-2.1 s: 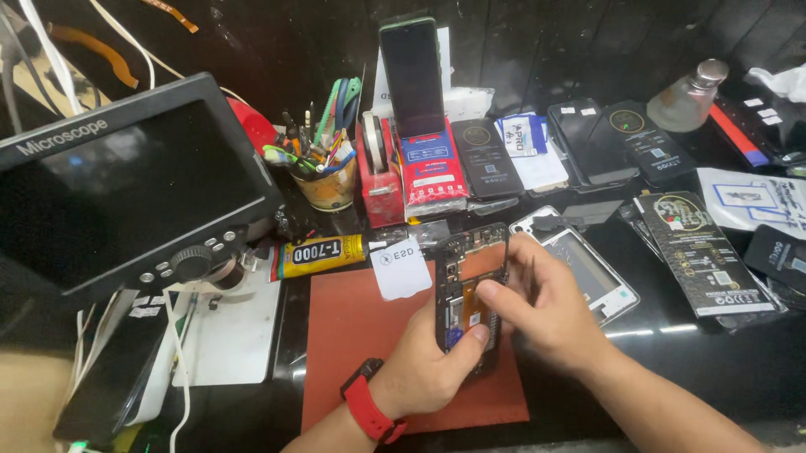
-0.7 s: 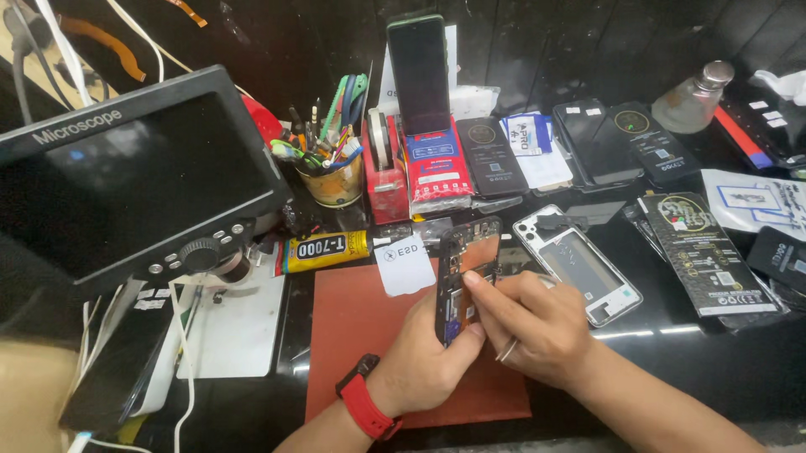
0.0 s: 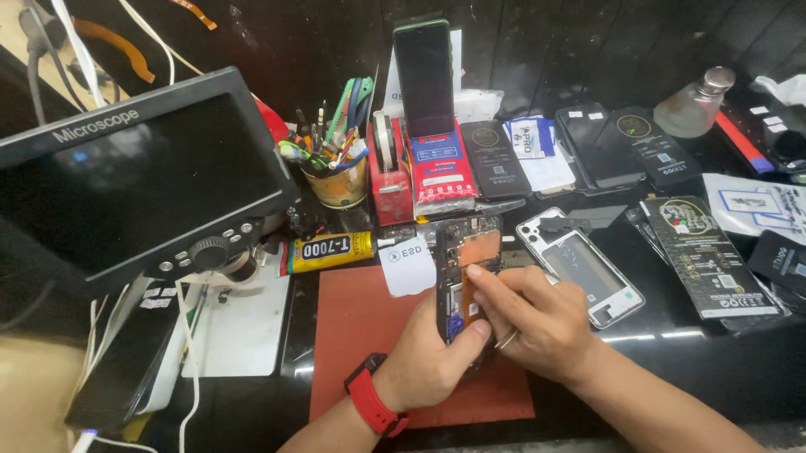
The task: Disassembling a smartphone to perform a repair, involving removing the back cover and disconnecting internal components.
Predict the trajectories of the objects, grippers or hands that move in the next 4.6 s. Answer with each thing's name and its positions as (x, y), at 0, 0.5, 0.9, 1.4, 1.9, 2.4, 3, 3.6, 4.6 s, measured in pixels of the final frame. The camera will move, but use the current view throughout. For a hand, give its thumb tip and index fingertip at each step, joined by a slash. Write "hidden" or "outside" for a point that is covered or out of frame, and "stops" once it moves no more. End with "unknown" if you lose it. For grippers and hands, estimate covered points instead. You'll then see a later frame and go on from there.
opened black smartphone: (467, 294) (468, 295) (482, 300) (487, 303) (487, 304) (474, 304) (484, 307) (387, 257) (382, 258)
metal tweezers: hidden hidden (548, 280) (550, 280) (544, 284) (561, 278) (552, 275) hidden (431, 102)
left hand: (483, 320)/(494, 296) (481, 314)/(493, 290) (488, 319)/(486, 325) (492, 322)/(498, 318) (493, 322)/(495, 323) (486, 317)/(505, 303) (493, 321)/(497, 322) (394, 250)/(392, 225) (362, 250)/(384, 225)
right hand: (486, 290)/(473, 272) (513, 281)/(538, 241) (498, 283)/(479, 270) (501, 283)/(488, 279) (500, 280)/(489, 279) (506, 281)/(474, 267) (503, 280)/(489, 275) (458, 178)/(478, 153) (398, 108)/(448, 79)

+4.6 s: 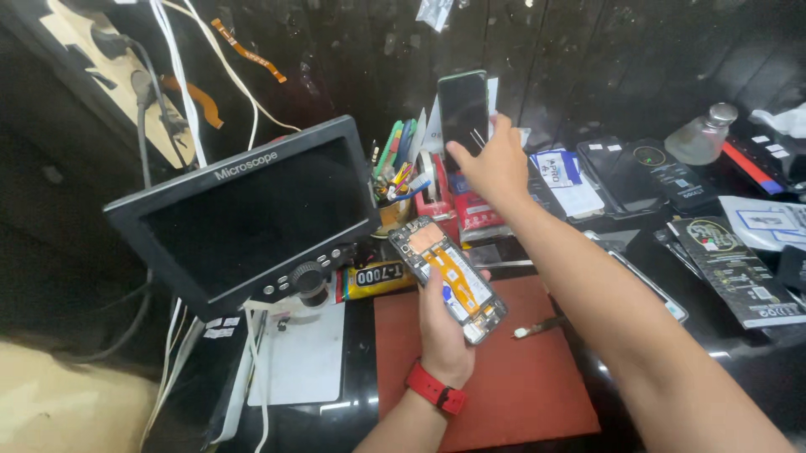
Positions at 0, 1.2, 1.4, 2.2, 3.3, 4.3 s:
opened black smartphone: (448, 278) (491, 273) (493, 274) (502, 275) (491, 258) (485, 261)
left hand: (432, 270)/(447, 248) (485, 285)/(472, 240) (478, 278)/(480, 236) (492, 287)/(487, 240) (521, 292)/(478, 236) (523, 295)/(476, 238)
right hand: (451, 144)/(493, 119) (498, 266)/(485, 246) (498, 267)/(489, 243) (506, 264)/(495, 243) (518, 266)/(509, 246) (514, 266)/(507, 250)

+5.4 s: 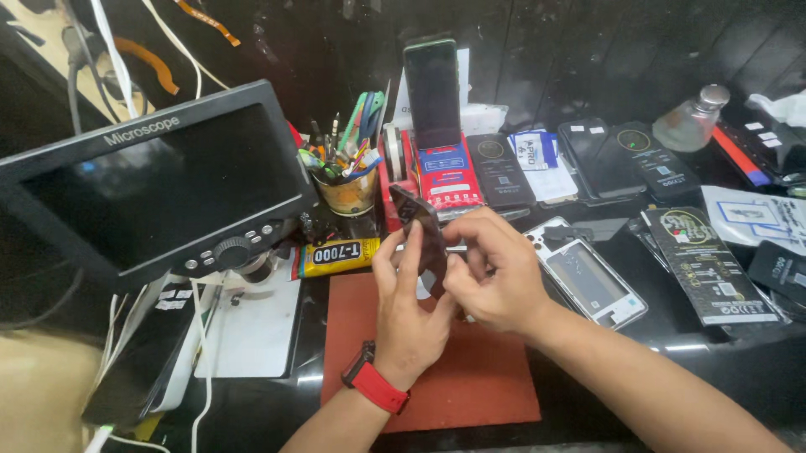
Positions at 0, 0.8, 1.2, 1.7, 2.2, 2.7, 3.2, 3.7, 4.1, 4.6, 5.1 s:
opened black smartphone: (426, 245) (423, 246) (414, 242) (432, 238) (447, 255) (450, 270) (422, 256) (425, 256) (450, 245) (453, 245) (422, 260)
metal tweezers: hidden hidden hidden (527, 192) (605, 212) (611, 229) (617, 248) stops
left hand: (460, 280)/(417, 226) (460, 279)/(416, 226) (437, 266)/(391, 208) (460, 274)/(377, 222) (465, 296)/(424, 226) (418, 274)/(453, 243) (391, 262)/(416, 223) (401, 263)/(427, 227) (467, 304)/(398, 224) (465, 308)/(401, 224) (397, 271)/(428, 229)
right hand: (459, 259)/(448, 242) (458, 260)/(448, 242) (475, 211)/(459, 200) (498, 193)/(501, 181) (606, 227)/(617, 221) (523, 232)/(524, 222) (454, 228)/(449, 221) (452, 228)/(449, 219) (467, 238)/(486, 219) (471, 244)/(490, 213) (455, 232)/(455, 224)

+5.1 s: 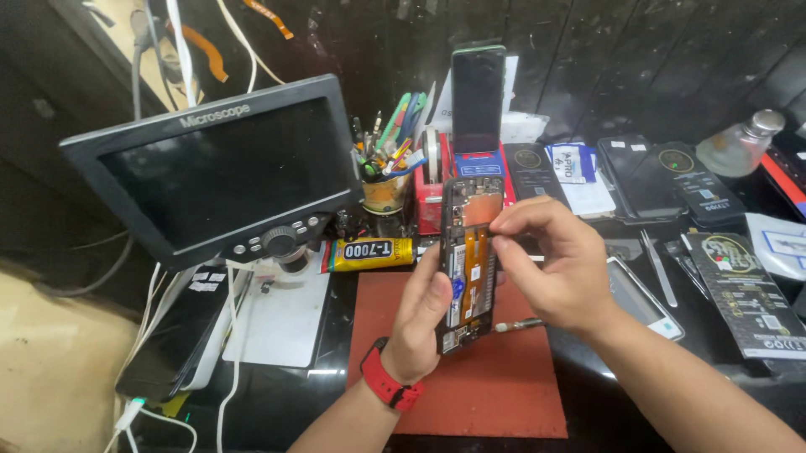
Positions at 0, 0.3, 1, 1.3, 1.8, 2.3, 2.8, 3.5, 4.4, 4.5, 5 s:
opened black smartphone: (470, 264) (470, 264) (475, 264) (474, 265) (479, 267) (506, 283) (484, 264) (472, 267) (488, 268) (489, 269) (483, 266)
left hand: (446, 274)/(476, 234) (445, 274)/(474, 235) (455, 277)/(479, 238) (457, 279)/(479, 239) (463, 281)/(484, 244) (514, 358)/(458, 257) (486, 313)/(457, 234) (456, 287)/(459, 232) (490, 308)/(467, 219) (491, 308)/(468, 220) (472, 289)/(462, 216)
right hand: (503, 239)/(504, 232) (494, 239)/(503, 227) (505, 234)/(509, 224) (505, 234)/(509, 224) (499, 235)/(538, 239) (537, 280)/(574, 269) (507, 239)/(549, 255) (507, 229)/(543, 223) (504, 242)/(537, 249) (508, 241)/(548, 250) (518, 238)/(561, 244)

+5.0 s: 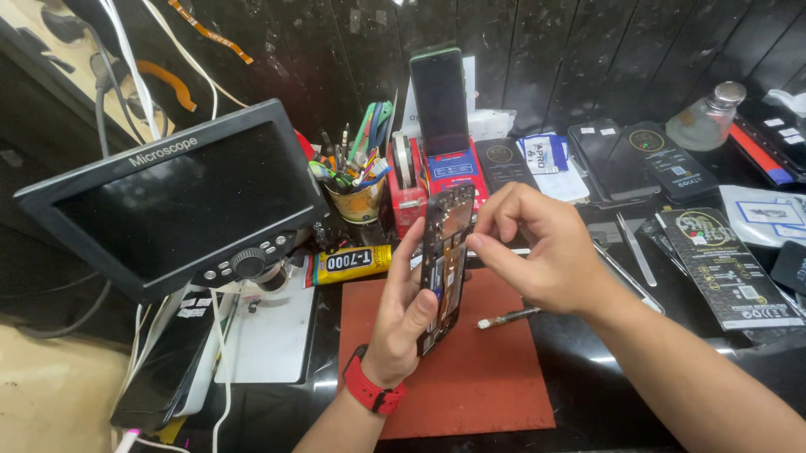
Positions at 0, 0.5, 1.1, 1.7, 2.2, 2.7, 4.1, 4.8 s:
opened black smartphone: (445, 268) (443, 265) (453, 268) (452, 267) (414, 256) (410, 259) (444, 287) (410, 274)
left hand: (431, 293)/(424, 221) (436, 295)/(429, 233) (451, 303)/(455, 254) (448, 303)/(453, 256) (378, 261)/(428, 230) (384, 275)/(405, 228) (458, 345)/(437, 291) (416, 321)/(374, 261)
right hand: (475, 238)/(514, 240) (454, 250)/(488, 256) (464, 249)/(520, 246) (463, 249)/(515, 251) (480, 272)/(507, 273) (461, 316)/(482, 315) (464, 313)/(490, 306) (454, 309)/(485, 307)

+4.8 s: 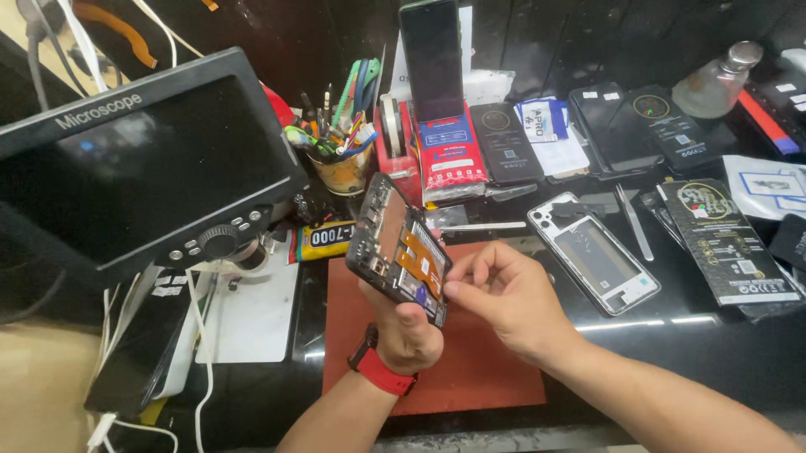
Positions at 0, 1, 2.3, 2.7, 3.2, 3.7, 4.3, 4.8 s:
opened black smartphone: (403, 252) (424, 262) (471, 277) (473, 282) (479, 284) (481, 286) (465, 272) (460, 266)
left hand: (409, 302)/(363, 237) (431, 326)/(409, 260) (446, 272)/(476, 243) (453, 270)/(481, 254) (461, 273)/(488, 258) (457, 272)/(486, 259) (437, 256)/(470, 239) (432, 250)/(467, 234)
right hand: (449, 287)/(482, 285) (450, 287)/(494, 280) (529, 207)/(515, 225) (526, 213)/(518, 229) (535, 230)/(521, 244) (542, 222)/(533, 240) (587, 218)/(581, 218) (583, 210)/(582, 211)

